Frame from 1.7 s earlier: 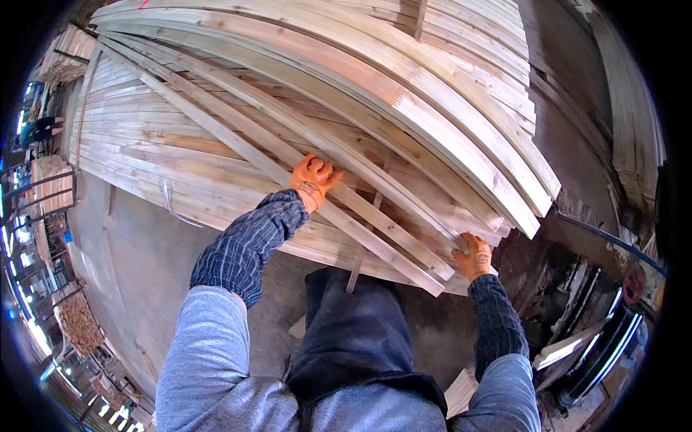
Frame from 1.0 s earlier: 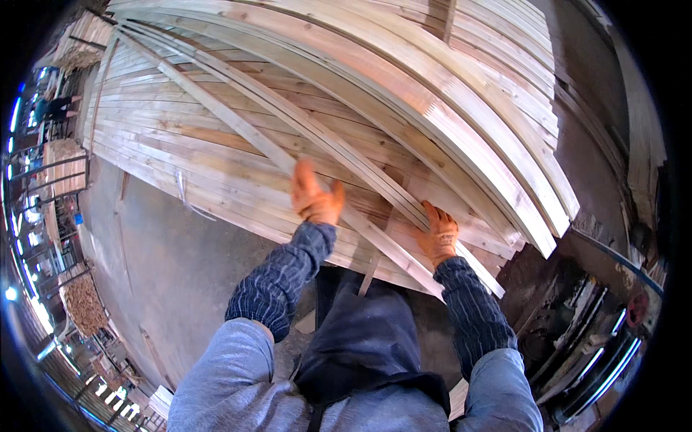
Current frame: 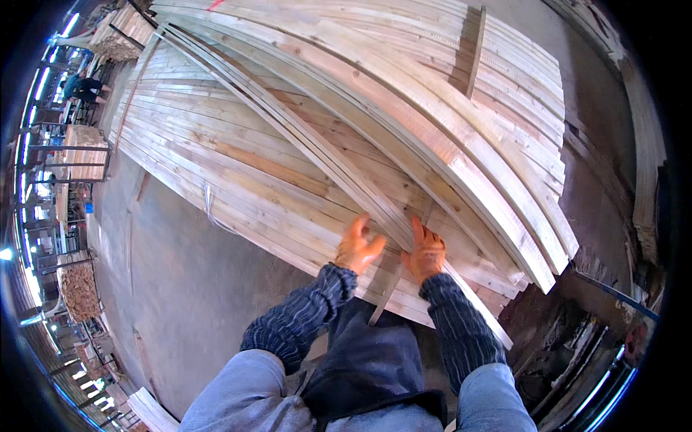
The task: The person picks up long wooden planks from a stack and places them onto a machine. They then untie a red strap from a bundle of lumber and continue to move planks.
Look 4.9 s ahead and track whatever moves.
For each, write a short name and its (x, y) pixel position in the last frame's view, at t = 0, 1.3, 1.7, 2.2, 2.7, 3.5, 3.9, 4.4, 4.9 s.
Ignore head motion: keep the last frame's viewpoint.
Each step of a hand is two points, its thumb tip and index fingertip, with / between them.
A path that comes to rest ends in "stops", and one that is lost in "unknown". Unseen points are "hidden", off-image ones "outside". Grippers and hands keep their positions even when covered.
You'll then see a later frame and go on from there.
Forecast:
bunch of long pale wooden planks: (311, 149) (517, 424) outside outside outside (434, 418) outside outside (565, 431)
bunch of long pale wooden planks: hidden hidden hidden hidden hidden (501, 317) (501, 317) (445, 151) (404, 134)
left hand: (380, 238)/(364, 213) (375, 324)/(399, 305) (460, 382)/(482, 366) (367, 342)/(388, 319) (432, 387)/(456, 370) (380, 369)/(396, 350) (358, 375)/(379, 351) (455, 392)/(469, 371) (384, 102)/(392, 112)
right hand: (403, 254)/(416, 216) (525, 400)/(557, 387) (499, 384)/(516, 371) (535, 390)/(548, 380) (486, 393)/(497, 380) (501, 400)/(510, 381) (493, 385)/(498, 367) (541, 246)/(541, 245) (542, 261)/(538, 262)

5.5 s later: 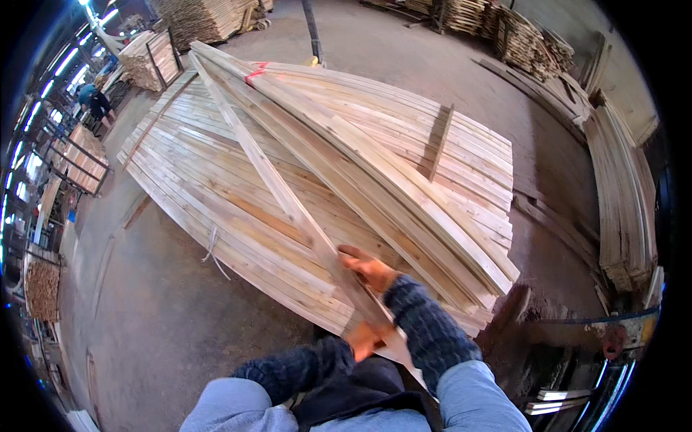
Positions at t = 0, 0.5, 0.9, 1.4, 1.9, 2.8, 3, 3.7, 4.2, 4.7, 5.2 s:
bunch of long pale wooden planks: (294, 207) (289, 244) (372, 312) (478, 412) (485, 429) (437, 414) (431, 409) (449, 416) (492, 405) (517, 412) (550, 404)
bunch of long pale wooden planks: hidden hidden hidden hidden hidden (398, 219) (398, 219) (398, 219) (398, 219) (398, 219) (375, 199)
bunch of long pale wooden planks: hidden hidden hidden hidden hidden (386, 242) (386, 242) (386, 242) (365, 220) (337, 231) (320, 218)
left hand: (392, 339)/(399, 329) (363, 342)/(367, 326) (310, 268)/(326, 252) (362, 350)/(376, 334) (428, 410)/(454, 390) (408, 409)/(432, 382) (359, 386)/(382, 359) (340, 393)/(365, 369) (392, 409)/(413, 389) (430, 422)/(443, 409) (380, 215)/(363, 208)
right hand: (339, 264)/(338, 254) (387, 370)/(393, 348) (460, 424)/(478, 397) (491, 427)/(520, 405) (466, 413)/(474, 390) (451, 412)/(452, 392) (465, 413)/(469, 391) (485, 327)/(476, 321) (457, 306)/(465, 302) (448, 323)/(447, 314) (472, 309)/(472, 303)

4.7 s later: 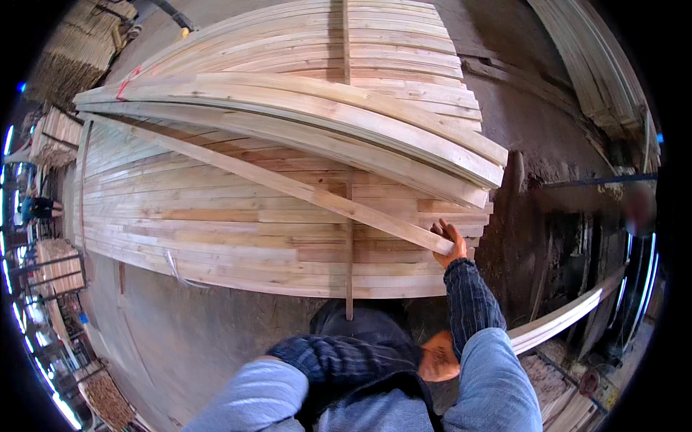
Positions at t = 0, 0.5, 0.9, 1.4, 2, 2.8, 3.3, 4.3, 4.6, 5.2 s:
bunch of long pale wooden planks: (557, 322) (590, 305) (590, 305) hidden hidden hidden hidden hidden hidden hidden
bunch of long pale wooden planks: (308, 138) (284, 135) (259, 136) (257, 144) (217, 185) (169, 253) (426, 336) (520, 381) (502, 395) (420, 410)
bunch of long pale wooden planks: (279, 183) (263, 176) stops
left hand: (459, 371)/(471, 347) (298, 151)/(283, 149) (286, 132)/(277, 151) (288, 148)/(288, 156) (285, 186)/(288, 179) (334, 295)/(332, 264) (277, 252)/(281, 234) (419, 357)/(436, 331) (393, 344)/(402, 324) (321, 343)/(321, 316)
right hand: (446, 230)/(440, 219) (468, 202)/(465, 196) (473, 207)/(463, 200) (466, 209)/(463, 211) (422, 228)/(423, 228) (416, 316)/(416, 269) (516, 335)/(519, 310) (518, 333)/(522, 312) (529, 325)/(538, 303) (505, 331)/(502, 307)

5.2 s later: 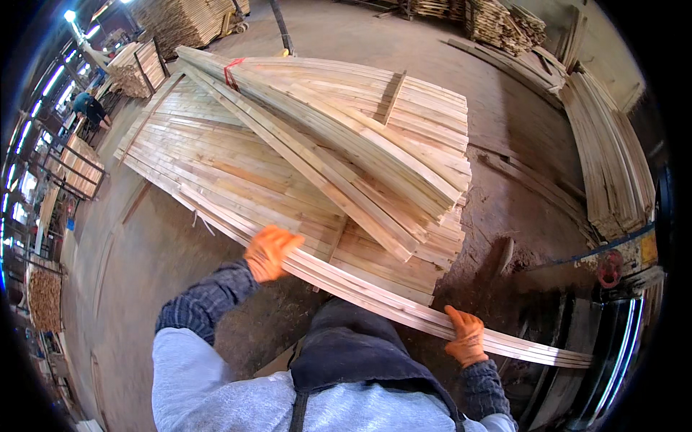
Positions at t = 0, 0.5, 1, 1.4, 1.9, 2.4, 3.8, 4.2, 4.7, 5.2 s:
bunch of long pale wooden planks: (346, 286) (379, 286) (412, 239) (459, 221) (447, 184) (447, 184) hidden hidden hidden hidden
bunch of long pale wooden planks: (297, 164) (297, 164) (297, 164) (297, 164) (318, 193) (303, 183) (344, 244) (404, 292) (433, 322) (431, 326)
bunch of long pale wooden planks: (314, 151) (314, 151) (336, 165) (338, 165) (331, 160) stops
left hand: (290, 269)/(303, 239) (316, 290)/(330, 258) (327, 303)/(342, 270) (387, 317)/(403, 297) (323, 194)/(322, 203) (311, 176)/(319, 193) (280, 203)/(293, 186) (310, 245)/(318, 225) (398, 326)/(419, 304) (327, 296)/(340, 268)
right hand: (449, 342)/(448, 309) (441, 272)/(439, 262) (413, 249)/(417, 257) (435, 248)/(433, 251) (439, 255)/(439, 263) (406, 264)/(405, 277) (433, 349)/(450, 321) (481, 362)/(504, 330) (438, 339)/(444, 306) (478, 352)/(491, 325)

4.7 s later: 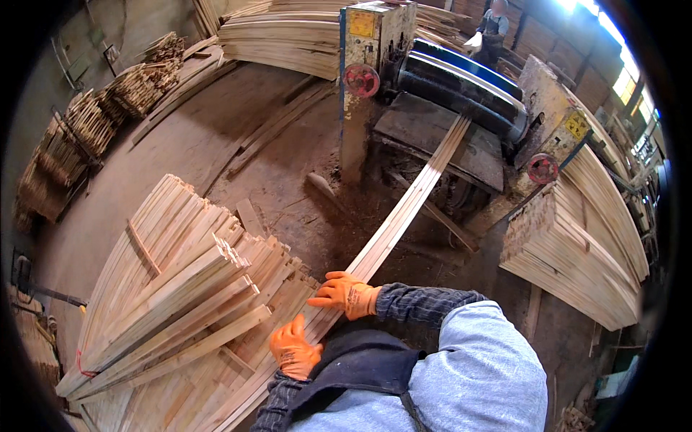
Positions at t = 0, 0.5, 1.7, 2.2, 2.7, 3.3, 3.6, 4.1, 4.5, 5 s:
bunch of long pale wooden planks: (324, 313) (326, 318) (279, 377) (301, 346) (324, 277) (333, 227) (333, 227) (333, 227) hidden hidden
bunch of long pale wooden planks: (182, 321) (182, 321) (182, 321) (182, 321) (167, 334) (175, 347) (182, 350) (176, 393) (168, 394) (247, 361)
left hand: (320, 346)/(300, 324) (276, 396)/(250, 381) (292, 388)/(265, 373) (271, 412)/(246, 394) (291, 369)/(279, 351) (216, 353)/(214, 349) (176, 347)/(185, 347) (229, 370)/(237, 365) (226, 381)/(211, 366) (195, 397)/(190, 383)
right hand: (349, 306)/(312, 297) (381, 262)/(353, 246) (338, 323)/(297, 326) (354, 291)/(325, 284) (243, 311)/(215, 291) (248, 305)/(223, 296) (252, 314)/(225, 304) (203, 379)/(207, 373) (257, 368)/(262, 364) (340, 325)/(322, 300)

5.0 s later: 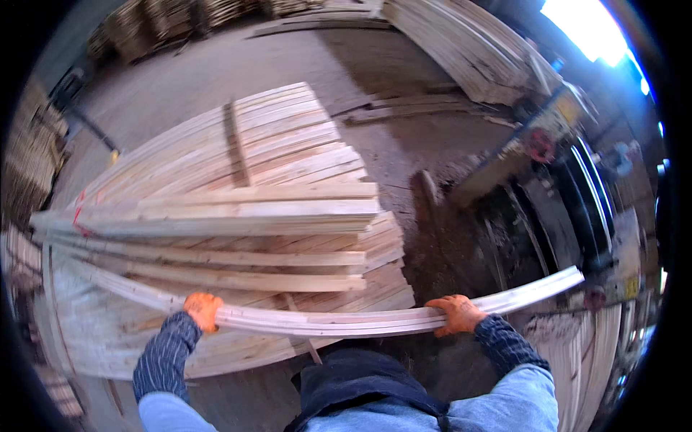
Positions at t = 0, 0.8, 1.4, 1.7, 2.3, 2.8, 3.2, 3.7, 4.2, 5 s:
bunch of long pale wooden planks: (314, 324) (473, 323) (475, 339) (465, 337) (403, 377) (398, 375) (411, 363) (414, 282) stops
long pale wooden plank: (222, 281) (222, 281) (222, 281) (222, 281) (222, 281) (222, 281) (199, 275) (209, 278) (228, 302) (213, 291)
long pale wooden plank: (222, 257) (222, 257) (222, 257) (222, 257) (222, 257) (222, 257) (222, 257) (222, 257) (231, 260) (215, 269)
left hand: (217, 329)/(218, 312) (384, 349)/(384, 325) (341, 385)/(334, 361) (375, 365)/(373, 341) (322, 391)/(305, 365) (354, 382)/(343, 355) (330, 392)/(321, 364) (309, 323)/(297, 306) (247, 297)/(246, 301) (239, 292)/(238, 301)
right hand: (437, 336)/(429, 305) (473, 304)/(467, 279) (500, 292)/(497, 269) (469, 307)/(459, 290) (481, 306)/(465, 286) (415, 311)/(397, 296) (351, 307)/(330, 286) (330, 295)/(315, 272) (324, 274)/(314, 250) (335, 290)/(328, 270)

